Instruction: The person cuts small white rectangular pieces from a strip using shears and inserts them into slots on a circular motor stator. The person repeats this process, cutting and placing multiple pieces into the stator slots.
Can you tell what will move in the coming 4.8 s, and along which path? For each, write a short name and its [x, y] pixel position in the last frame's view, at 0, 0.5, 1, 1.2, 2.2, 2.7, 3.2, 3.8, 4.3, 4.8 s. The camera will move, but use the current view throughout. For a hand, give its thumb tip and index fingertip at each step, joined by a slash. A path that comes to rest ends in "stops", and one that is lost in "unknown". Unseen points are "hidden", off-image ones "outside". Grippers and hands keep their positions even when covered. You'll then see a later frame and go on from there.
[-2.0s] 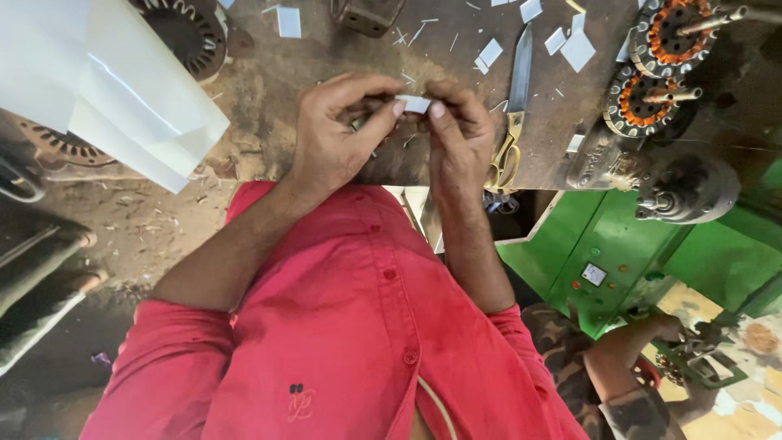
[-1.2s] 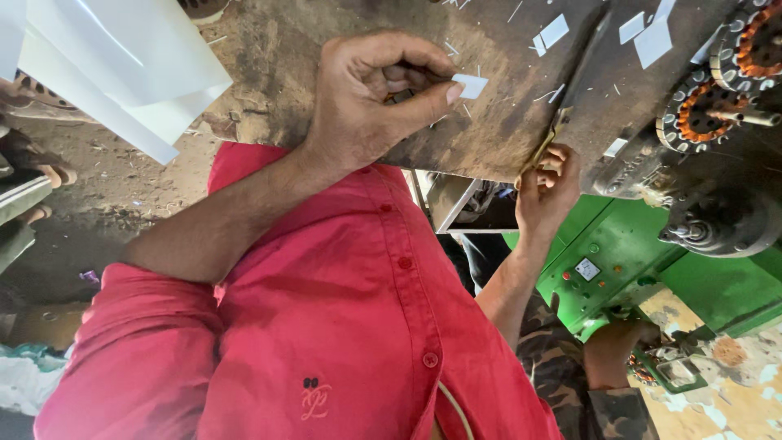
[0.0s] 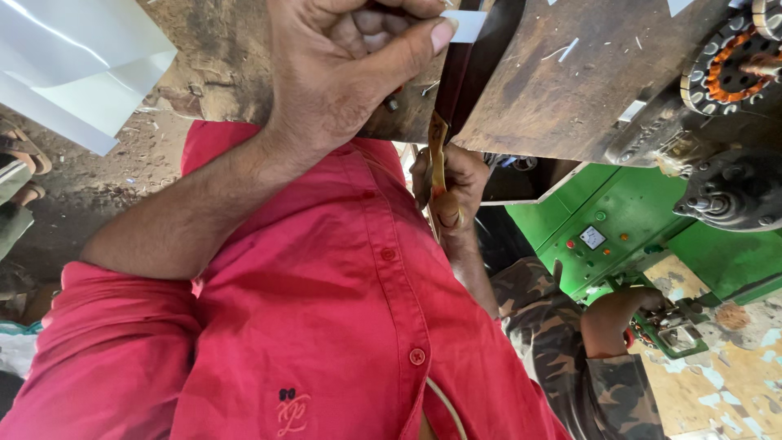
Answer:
brass-handled shears: [445, 112] [439, 114] [447, 113] [512, 47] outside stops
copper-wound stator with white inserts: [370, 100] [370, 100] [370, 100] [361, 97] [323, 88] [317, 89] [353, 94] [384, 108] [359, 110] [316, 126]
small white insulation piece: [463, 26] [460, 25] [448, 35] [452, 57] [355, 53] hidden hidden hidden hidden hidden
left hand: [438, 29]/[430, 11] [428, 30]/[422, 6] [425, 38]/[419, 19] [429, 50]/[433, 17] [346, 73]/[333, 25] [349, 62]/[329, 29] [354, 46]/[339, 24] [365, 73]/outside [348, 79]/outside [298, 62]/outside
right hand: [455, 210]/[424, 182] [448, 210]/[416, 179] [426, 150]/[430, 157] [470, 107]/[484, 103] [361, 73]/[366, 64] [432, 88]/[437, 74] [536, 104]/[548, 95] [631, 84]/[638, 80] [622, 127]/[662, 121] [555, 115]/[580, 88]

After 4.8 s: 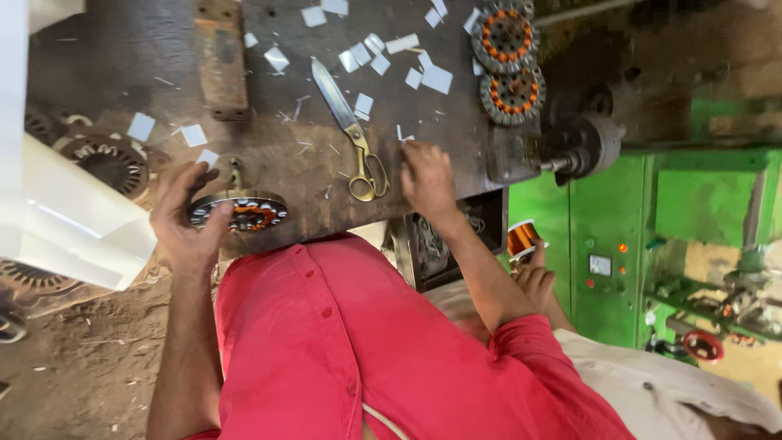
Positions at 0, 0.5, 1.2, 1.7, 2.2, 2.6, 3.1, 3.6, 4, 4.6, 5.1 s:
copper-wound stator with white inserts: [238, 213] [232, 212] [251, 188] [246, 189] [257, 193] [258, 194] [264, 196] [261, 197] [258, 192] [251, 185] [252, 188]
small white insulation piece: hidden hidden [290, 177] [268, 179] hidden hidden hidden hidden hidden hidden hidden
small white insulation piece: hidden hidden hidden hidden hidden hidden hidden hidden [261, 138] [267, 202] [286, 194]
left hand: [229, 201]/[203, 165] [231, 200]/[203, 167] [262, 193]/[239, 172] [263, 197]/[246, 167] [268, 186]/[259, 176] [268, 183]/[258, 173] [267, 182]/[258, 174] [272, 190]/[253, 157] [275, 196]/[254, 139] [253, 194]/[236, 164] [259, 192]/[238, 168]
right hand: [406, 168]/[404, 148] outside [298, 187]/[296, 178] [273, 180]/[273, 177] [348, 176]/[348, 169] [344, 176]/[342, 170] [359, 154]/[357, 148] [427, 27]/[434, 32] [270, 137]/[268, 123] [276, 210]/[260, 190] [289, 200]/[281, 185]

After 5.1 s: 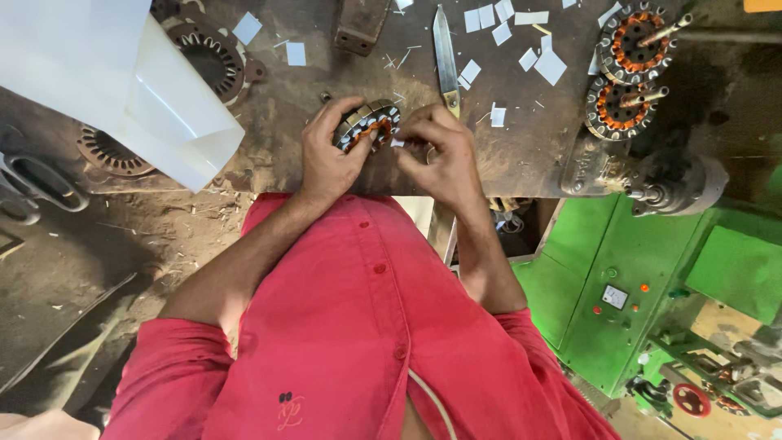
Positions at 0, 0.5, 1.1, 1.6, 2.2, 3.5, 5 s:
copper-wound stator with white inserts: [368, 127] [363, 127] [367, 128] [365, 135] [441, 194] [616, 137] [618, 123]
bluish copper-wound stator: hidden hidden hidden [587, 245] [587, 245] [405, 158] [333, 129]
small white insulation piece: [397, 143] [378, 127] hidden hidden hidden hidden hidden
left hand: [369, 133]/[360, 101] [369, 135]/[365, 104] [372, 121]/[363, 110] [371, 132]/[351, 91] [425, 207]/[470, 202] [395, 140]/[394, 134] [304, 95]/[299, 79]
right hand: [398, 150]/[396, 132] [380, 138]/[383, 134] [421, 136]/[425, 128] [434, 146]/[434, 137] [451, 161]/[443, 168] [611, 128]/[625, 130] [518, 6]/outside

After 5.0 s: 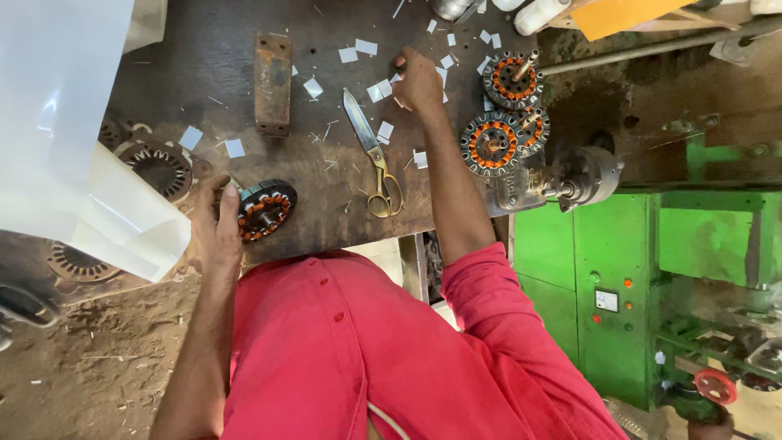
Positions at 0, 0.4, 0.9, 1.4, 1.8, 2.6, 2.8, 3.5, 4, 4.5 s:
bluish copper-wound stator: [263, 210] [274, 209] [292, 211] [277, 215] [268, 211] [313, 219] [316, 224] [264, 192] stops
small white insulation piece: hidden hidden hidden [404, 124] [391, 122] [350, 206] [348, 213] [317, 218] [324, 218] [317, 221]
left hand: [232, 189]/[229, 178] [284, 206]/[269, 192] [306, 208]/[286, 186] [289, 208]/[262, 175] [290, 200]/[247, 169] [330, 226]/[309, 180] [335, 229]/[319, 189] [316, 217]/[317, 207] [322, 215]/[320, 207] [315, 220]/[312, 212]
right hand: [401, 85]/[398, 64] [405, 84]/[408, 79] [402, 121]/[411, 108] [401, 131]/[412, 120] [388, 131]/[398, 119] [347, 213]/[361, 200] [343, 224]/[358, 208] [417, 350]/[428, 295] [421, 362]/[440, 313] [426, 351]/[439, 305]

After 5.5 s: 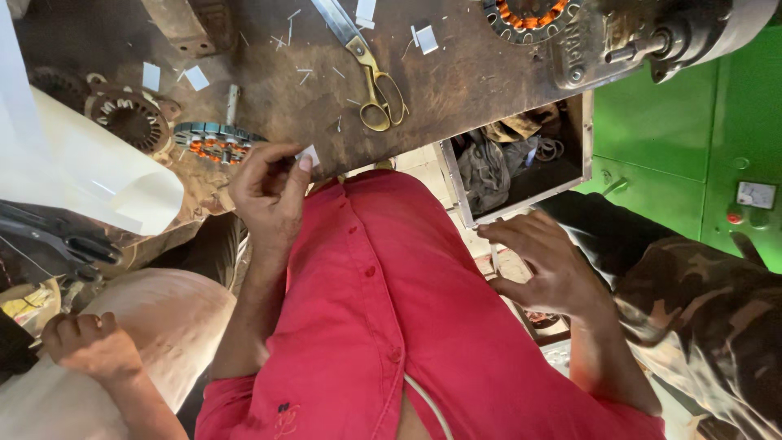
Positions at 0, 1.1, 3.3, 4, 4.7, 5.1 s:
brass-handled shears: [358, 49] [367, 45] [377, 64] [417, 37] [417, 75] [387, 75]
small white insulation piece: [308, 156] [278, 147] hidden [282, 164] [298, 146] [330, 142]
left hand: [304, 159]/[297, 151] [269, 159]/[266, 142] [292, 138]/[290, 120] [273, 170]/[275, 154] [286, 150]/[297, 129] [294, 135]/[324, 122]
right hand: [479, 271]/[476, 229] [403, 103]/[397, 82] [377, 107]/[379, 74] [409, 118]/[419, 99] [408, 132]/[413, 111] [399, 143]/[404, 118]

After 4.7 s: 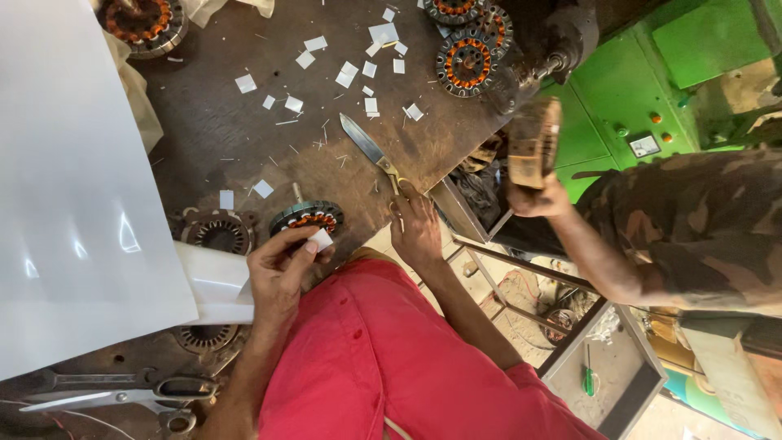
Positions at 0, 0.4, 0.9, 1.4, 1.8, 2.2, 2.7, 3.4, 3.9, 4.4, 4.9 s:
brass-handled shears: [386, 166] [374, 172] [390, 212] [389, 232] [389, 233] [408, 212] [388, 235] [384, 232] [392, 228] stops
small white insulation piece: [320, 240] [342, 227] [320, 207] [341, 200] [342, 203] [336, 206] [335, 196] [336, 198] [339, 197] [337, 202] [338, 205]
left hand: [312, 244]/[317, 229] [317, 230]/[335, 215] [319, 209]/[315, 196] [343, 203]/[336, 191] [342, 206]/[336, 195] [335, 206]/[327, 192] [334, 199]/[327, 191] [334, 201]/[326, 195] [335, 203]/[329, 190] [341, 208]/[333, 196] [339, 209]/[333, 197]
right hand: [397, 215]/[395, 198] [392, 223]/[389, 204] [395, 230]/[399, 228] [434, 254]/[414, 263] [417, 262]/[417, 265] [433, 235]/[430, 247] [429, 258]/[412, 264] [408, 260]/[412, 263] [426, 258]/[413, 256] [404, 274]/[411, 244] [406, 274]/[407, 245]

